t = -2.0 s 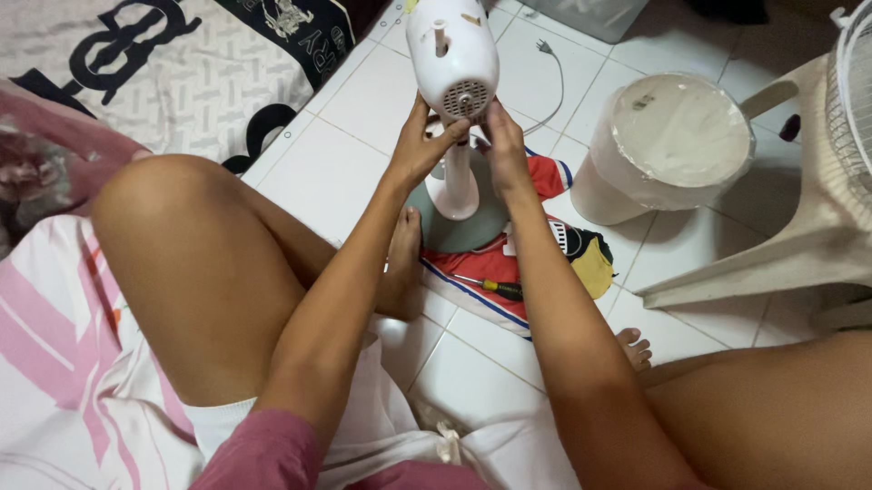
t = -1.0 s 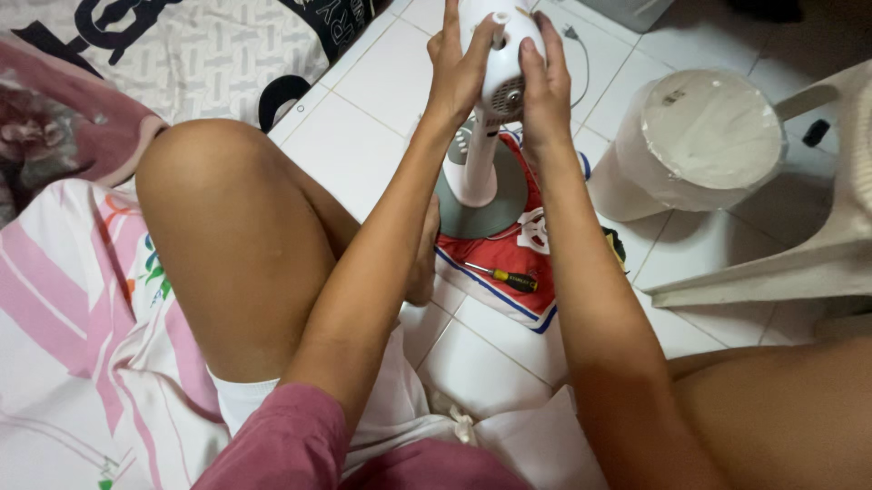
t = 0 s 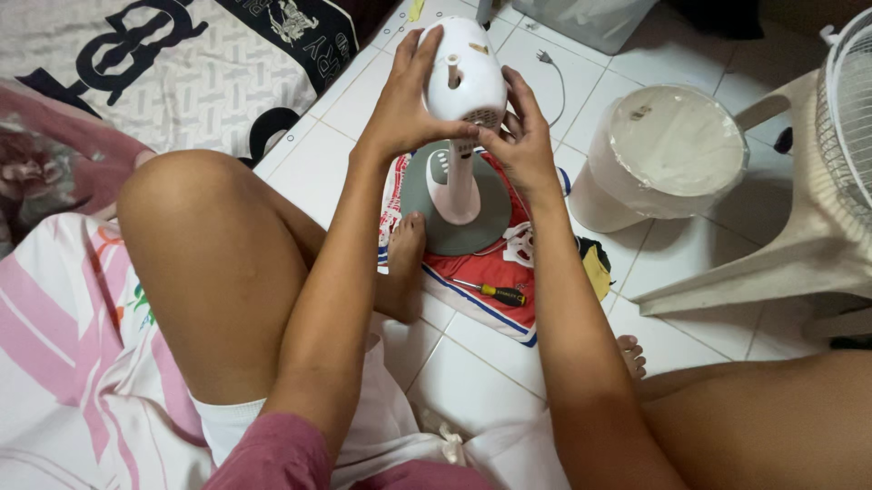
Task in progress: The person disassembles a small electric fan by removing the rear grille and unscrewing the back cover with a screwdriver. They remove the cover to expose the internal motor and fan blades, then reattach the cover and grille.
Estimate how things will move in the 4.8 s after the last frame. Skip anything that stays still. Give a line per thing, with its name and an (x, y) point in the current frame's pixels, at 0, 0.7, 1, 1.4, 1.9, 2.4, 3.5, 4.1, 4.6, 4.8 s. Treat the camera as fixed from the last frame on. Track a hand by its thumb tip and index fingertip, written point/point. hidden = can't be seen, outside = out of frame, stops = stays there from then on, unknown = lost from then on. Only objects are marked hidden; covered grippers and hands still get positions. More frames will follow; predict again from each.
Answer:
small white electric fan with grey base: (461, 144) (457, 135) (462, 130) (462, 128) (446, 136) (463, 142) (448, 130) (458, 113) (466, 106) (468, 98)
left hand: (472, 138)/(437, 27) (479, 118)/(453, 33) (483, 114)/(464, 49) (484, 125)/(454, 46) (401, 85)/(384, 63) (494, 159)/(470, 135) (510, 112)/(476, 77) (502, 91)/(493, 70) (497, 92)/(477, 52) (506, 84)/(476, 52)
right hand: (479, 137)/(506, 73) (442, 144)/(510, 55) (444, 123)/(508, 62) (459, 109)/(509, 56) (445, 126)/(506, 52) (506, 120)/(525, 21) (523, 72)/outside (515, 56)/outside (564, 39)/outside (564, 46)/outside

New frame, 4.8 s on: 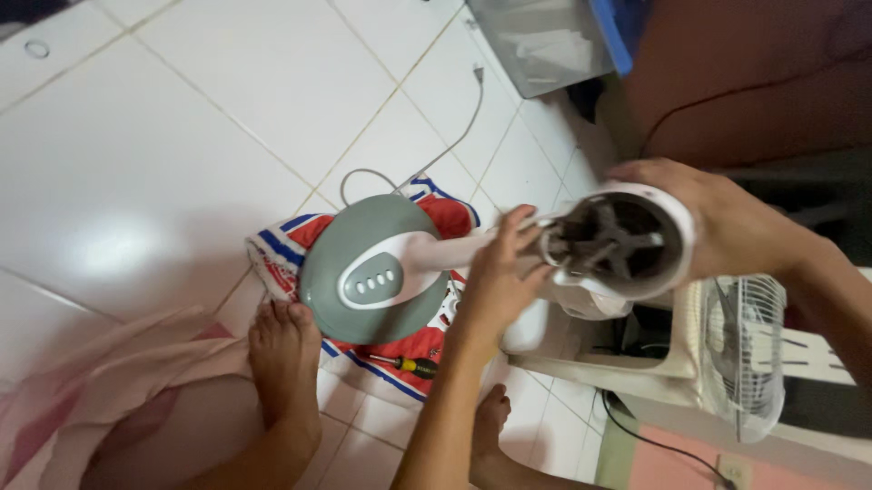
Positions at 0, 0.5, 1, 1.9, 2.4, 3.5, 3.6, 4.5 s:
small white electric fan with grey base: (501, 250) (509, 246) (513, 255) (476, 226) (482, 231) (489, 227) (487, 227) (492, 236)
left hand: (553, 269)/(533, 208) (568, 265)/(541, 214) (581, 272)/(541, 205) (556, 238)/(546, 208) (545, 234)/(543, 202) (554, 237)/(564, 208) (558, 237)/(565, 211) (551, 259)/(562, 225)
right hand: (647, 300)/(613, 186) (693, 278)/(655, 182) (672, 282)/(650, 190) (479, 380)/(473, 381) (471, 378)/(470, 385) (406, 426)/(435, 390) (408, 427)/(436, 391) (406, 437)/(432, 386)

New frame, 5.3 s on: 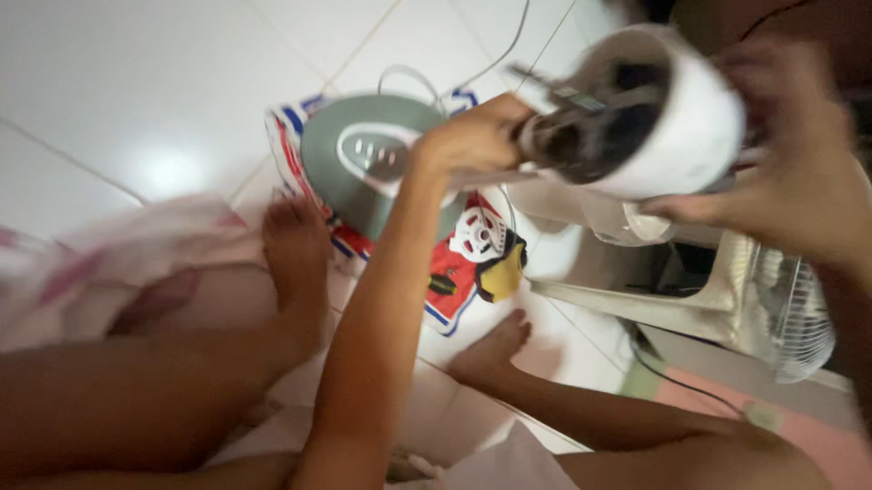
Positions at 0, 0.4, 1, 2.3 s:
small white electric fan with grey base: (511, 147) (517, 198) (597, 204) (578, 201)
left hand: (519, 165)/(536, 144) (498, 174)/(513, 151) (639, 251)/(646, 170) (568, 167)/(644, 126)
right hand: (648, 213)/(726, 52) (596, 220)/(700, 104) (571, 211)/(677, 140) (575, 196)/(609, 187)

